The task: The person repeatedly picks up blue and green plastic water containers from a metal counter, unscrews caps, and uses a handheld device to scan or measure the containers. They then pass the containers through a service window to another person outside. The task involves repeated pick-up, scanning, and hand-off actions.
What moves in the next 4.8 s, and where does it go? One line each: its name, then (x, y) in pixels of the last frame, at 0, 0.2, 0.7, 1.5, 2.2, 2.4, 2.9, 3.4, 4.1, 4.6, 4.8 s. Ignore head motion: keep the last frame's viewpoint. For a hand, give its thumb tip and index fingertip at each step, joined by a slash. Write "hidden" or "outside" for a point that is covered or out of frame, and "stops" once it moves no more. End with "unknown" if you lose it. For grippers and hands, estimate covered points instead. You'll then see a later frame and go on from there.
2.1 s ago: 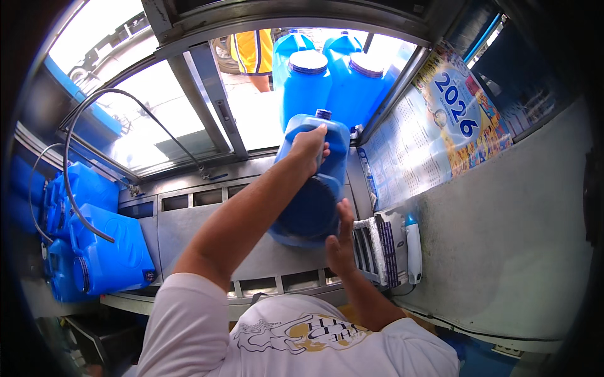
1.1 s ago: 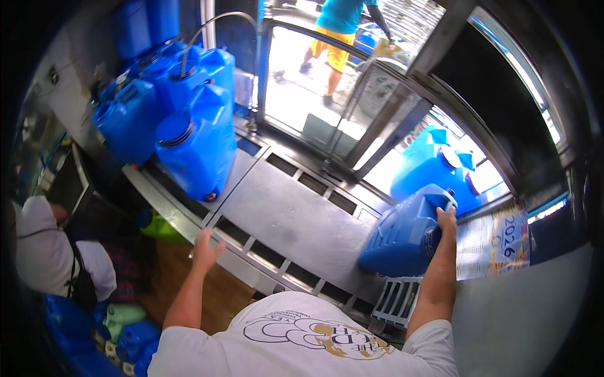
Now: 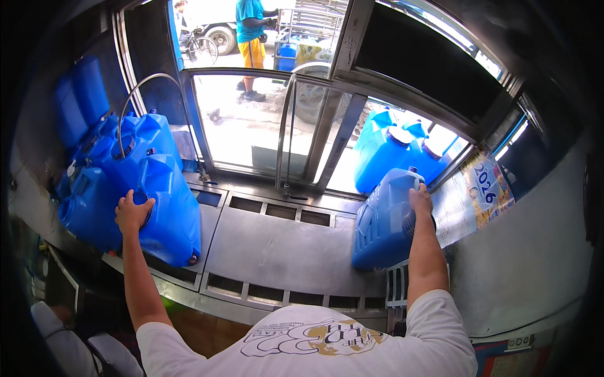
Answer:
bright blue water container with blue lid: (168, 209) (168, 210) (167, 210) (167, 209) (163, 212) (160, 212) (152, 214) (149, 214) (154, 215) (163, 210) (164, 209)
left hand: (152, 203)/(129, 191) (151, 203)/(129, 191) (151, 203)/(129, 191) (149, 203)/(128, 192) (142, 200)/(123, 189) (140, 199)/(122, 189) (126, 194)/(115, 187) (120, 191)/(110, 185) (126, 198)/(115, 191) (141, 200)/(123, 193) (143, 199)/(125, 193)

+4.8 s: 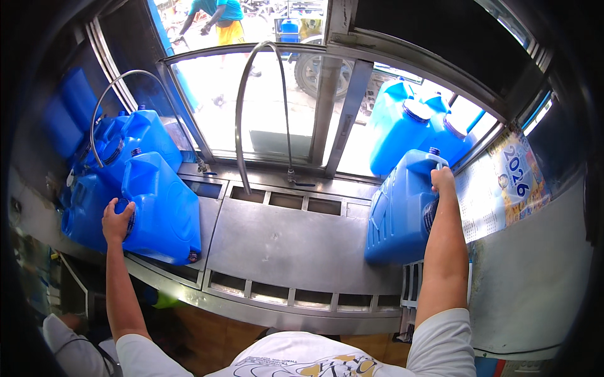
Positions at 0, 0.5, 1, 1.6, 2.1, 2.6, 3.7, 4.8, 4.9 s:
pale blue water container with dark cap: (404, 207) (404, 209) (404, 209) (400, 210) (401, 203) (376, 168) (365, 133) (357, 118) (360, 122)
right hand: (435, 172)/(437, 175) (435, 170)/(440, 175) (432, 168)/(439, 175) (421, 171)/(431, 167) (411, 164)/(418, 164) (380, 123)/(388, 128) (358, 107)/(362, 91) (356, 111)/(372, 98) (357, 164)/(371, 150)

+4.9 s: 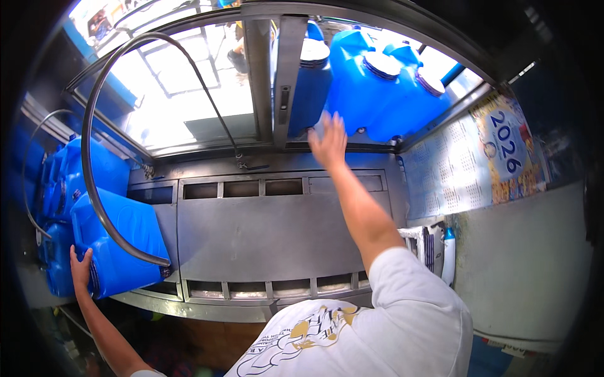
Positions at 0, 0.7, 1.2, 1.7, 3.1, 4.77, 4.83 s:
bright blue water container with blue lid: (117, 241) (136, 244) (152, 257) (147, 258) (148, 262) (169, 246) (170, 247)
metal-framed sliding window pane: (196, 85) (196, 85) (196, 85) (196, 85) (196, 85) (218, 102) (234, 103)
left hand: (86, 248)/(71, 244) (108, 231)/(100, 221) (138, 251)/(129, 239) (139, 244)/(130, 233) (131, 213)/(132, 214) (111, 211)/(114, 222) (112, 212)/(115, 224)
right hand: (312, 137)/(327, 118) (330, 264)/(332, 248) (303, 249)/(305, 233) (330, 282)/(332, 268) (344, 244)/(348, 228) (287, 71)/(285, 63) (303, 73)/(301, 64)

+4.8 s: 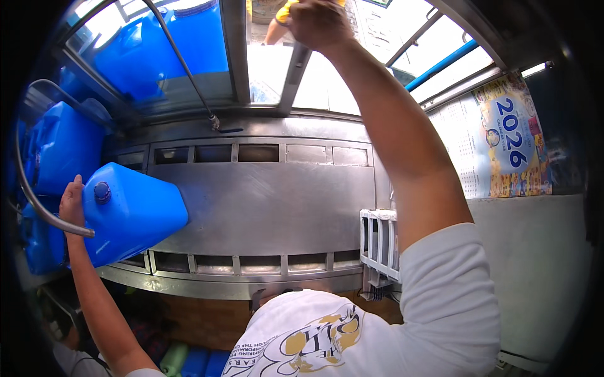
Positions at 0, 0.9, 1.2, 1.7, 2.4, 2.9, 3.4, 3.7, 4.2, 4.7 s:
bright blue water container with blue lid: (132, 213) (127, 207) (115, 225) (105, 225) (131, 240) (139, 251) (136, 247) (143, 252) (127, 263) (125, 266)
metal-framed sliding window pane: (200, 52) (350, 52) (339, 45) stops
left hand: (75, 177)/(80, 190) (80, 180)/(84, 169) (75, 171)/(78, 166) (48, 239)/(62, 209) (115, 294)/(111, 264) (158, 331)/(117, 289) (159, 321)/(125, 286) (150, 326)/(131, 289) (156, 330)/(136, 286) (160, 328)/(142, 288)
right hand: (283, 20)/(281, 12) (436, 67)/(444, 68) (345, 119)/(355, 108) (147, 166)/(155, 154) (133, 133)/(141, 129) (126, 140)/(145, 127) (118, 158)/(141, 139) (136, 159)/(161, 147) (143, 330)/(137, 282) (144, 323)/(143, 279)

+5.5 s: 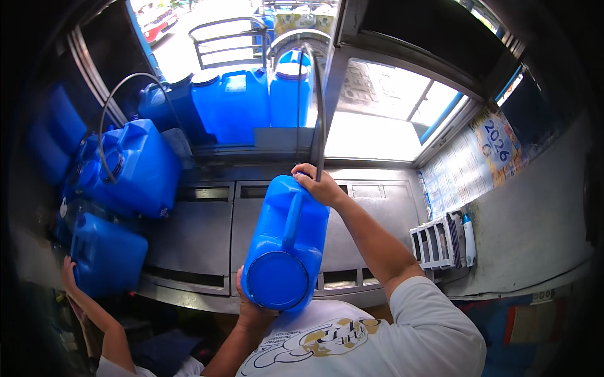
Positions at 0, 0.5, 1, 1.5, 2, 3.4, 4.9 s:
bright blue water container with blue lid: (287, 243) (337, 216) hidden hidden hidden (423, 123) (423, 114)
metal-framed sliding window pane: (392, 111) (392, 111) (395, 112) (384, 116) (369, 106) (299, 103) (299, 103)
left hand: (285, 300)/(248, 266) (309, 259)/(288, 216) unknown
right hand: (298, 176)/(295, 174) (377, 165)/(379, 161) (434, 131)/(442, 130) (435, 130)/(443, 131) (419, 128)/(421, 125) (425, 112)/(430, 98) (430, 96)/(434, 93)

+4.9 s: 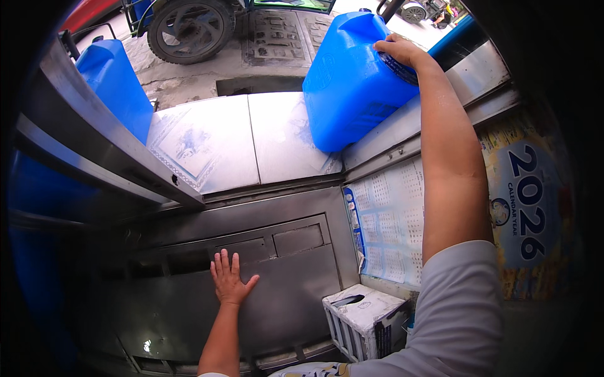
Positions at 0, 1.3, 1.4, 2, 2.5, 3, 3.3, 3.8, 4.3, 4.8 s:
bright blue water container with blue lid: (357, 83) (345, 86) stops
metal-framed sliding window pane: (85, 156) (192, 99) (216, 88) (225, 134) stops
left hand: (256, 278)/(235, 254) outside outside outside outside outside unknown
right hand: (374, 49)/(384, 43) (351, 169)/(380, 131) (338, 203)/(356, 166) (296, 343)/(294, 326) (214, 355)/(211, 338) (186, 348)/(181, 331) (203, 355)/(200, 339) (162, 362)/(161, 346) (146, 363)/(143, 346) (158, 370)/(156, 354)

